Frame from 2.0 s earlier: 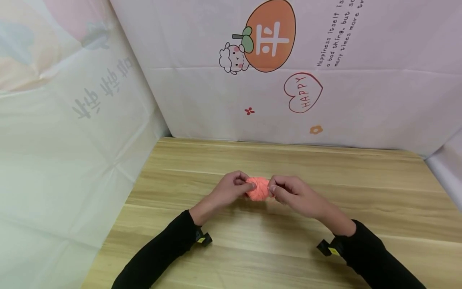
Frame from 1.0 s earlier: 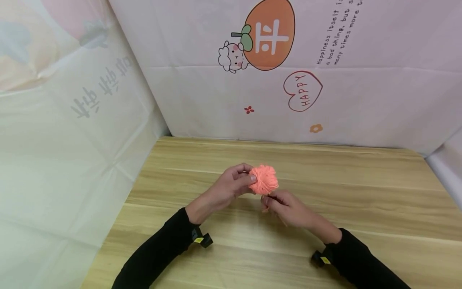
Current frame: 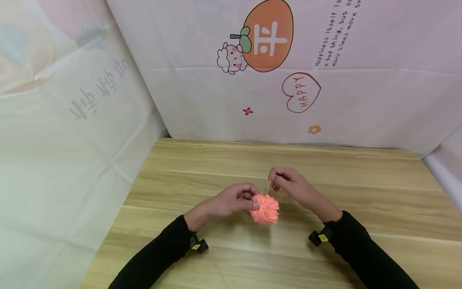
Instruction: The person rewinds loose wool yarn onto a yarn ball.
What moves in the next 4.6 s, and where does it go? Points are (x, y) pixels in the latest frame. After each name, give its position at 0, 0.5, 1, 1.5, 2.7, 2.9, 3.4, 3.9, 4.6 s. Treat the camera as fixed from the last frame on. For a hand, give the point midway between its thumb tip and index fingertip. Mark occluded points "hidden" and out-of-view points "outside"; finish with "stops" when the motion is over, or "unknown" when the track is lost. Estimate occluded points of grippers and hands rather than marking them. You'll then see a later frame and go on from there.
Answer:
coral pink yarn ball: (264, 209) (262, 206) (258, 194) (253, 178) (263, 198) (264, 206) (264, 219) (260, 204) (251, 182)
left hand: (263, 204) (260, 201) (257, 191) (252, 176) (262, 193) (263, 201) (263, 212) (259, 198) (249, 181)
right hand: (277, 181) (280, 179) (277, 190) (273, 209) (271, 194) (277, 189) (283, 181) (286, 188) (282, 222)

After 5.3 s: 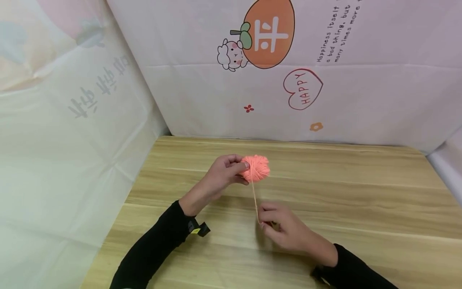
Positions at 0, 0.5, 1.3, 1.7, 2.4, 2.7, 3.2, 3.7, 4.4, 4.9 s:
coral pink yarn ball: (255, 169) (265, 186) (263, 212) (258, 200) (252, 184) (254, 186) (265, 204) (263, 213) (262, 207) (258, 190)
left hand: (254, 166) (262, 181) (263, 203) (258, 193) (251, 179) (254, 179) (266, 194) (266, 202) (264, 200) (259, 184)
right hand: (271, 227) (268, 195) (282, 179) (279, 196) (277, 217) (274, 215) (267, 199) (272, 192) (273, 187) (272, 196)

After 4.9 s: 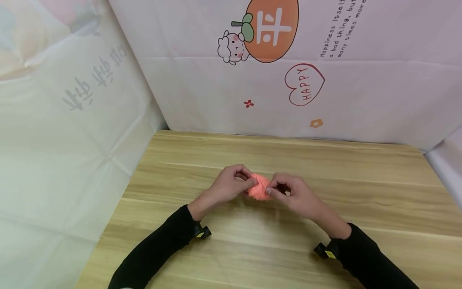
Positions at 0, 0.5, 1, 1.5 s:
coral pink yarn ball: (258, 187) (262, 172) (266, 170) hidden
left hand: (259, 181) (260, 168) (263, 170) unknown
right hand: (272, 194) (277, 178) (282, 171) unknown

